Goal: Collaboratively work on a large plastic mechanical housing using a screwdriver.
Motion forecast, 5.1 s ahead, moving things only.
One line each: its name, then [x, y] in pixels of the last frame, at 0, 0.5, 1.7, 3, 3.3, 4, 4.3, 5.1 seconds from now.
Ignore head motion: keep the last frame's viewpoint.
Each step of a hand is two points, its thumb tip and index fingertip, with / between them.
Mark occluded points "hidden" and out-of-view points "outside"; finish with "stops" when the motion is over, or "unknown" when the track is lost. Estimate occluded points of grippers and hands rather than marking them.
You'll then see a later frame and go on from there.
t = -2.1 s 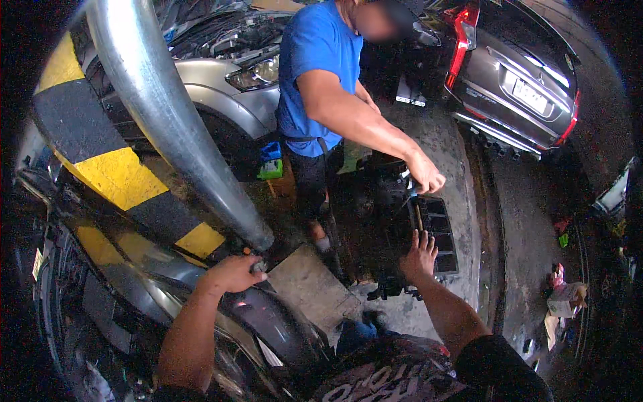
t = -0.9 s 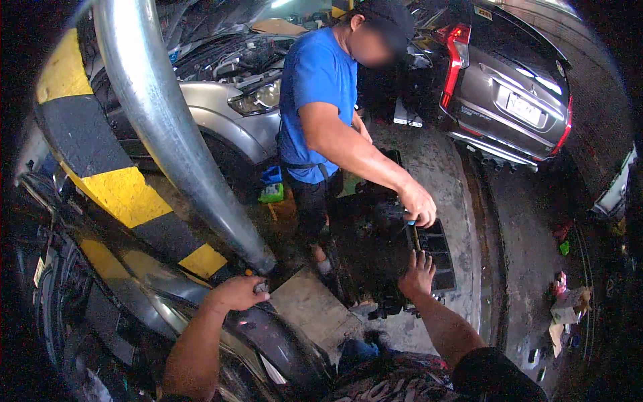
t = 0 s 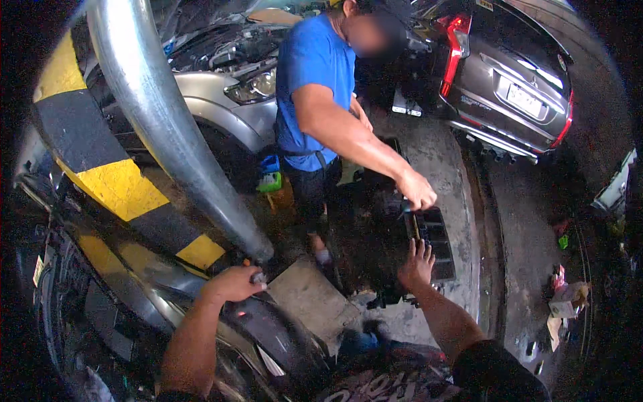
right hand: [403, 263]/[415, 236] [404, 263]/[415, 236] [403, 265]/[415, 236] [371, 255]/[375, 244] [375, 249]/[377, 247] [372, 237]/[374, 236] [379, 248]/[380, 238] [413, 272]/[422, 258]

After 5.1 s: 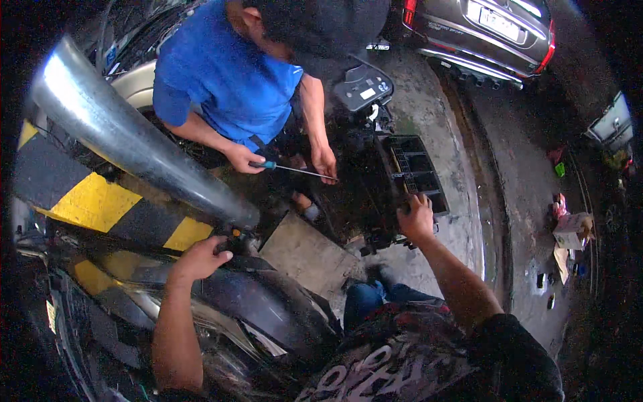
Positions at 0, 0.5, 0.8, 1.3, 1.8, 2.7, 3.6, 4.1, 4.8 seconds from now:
right hand: [400, 210]/[408, 193] [404, 203]/[409, 191] [406, 198]/[410, 189] [408, 196]/[412, 187] [406, 196]/[410, 188] [406, 196]/[410, 187] [406, 198]/[410, 190] [404, 197]/[408, 187] [406, 202]/[408, 187]

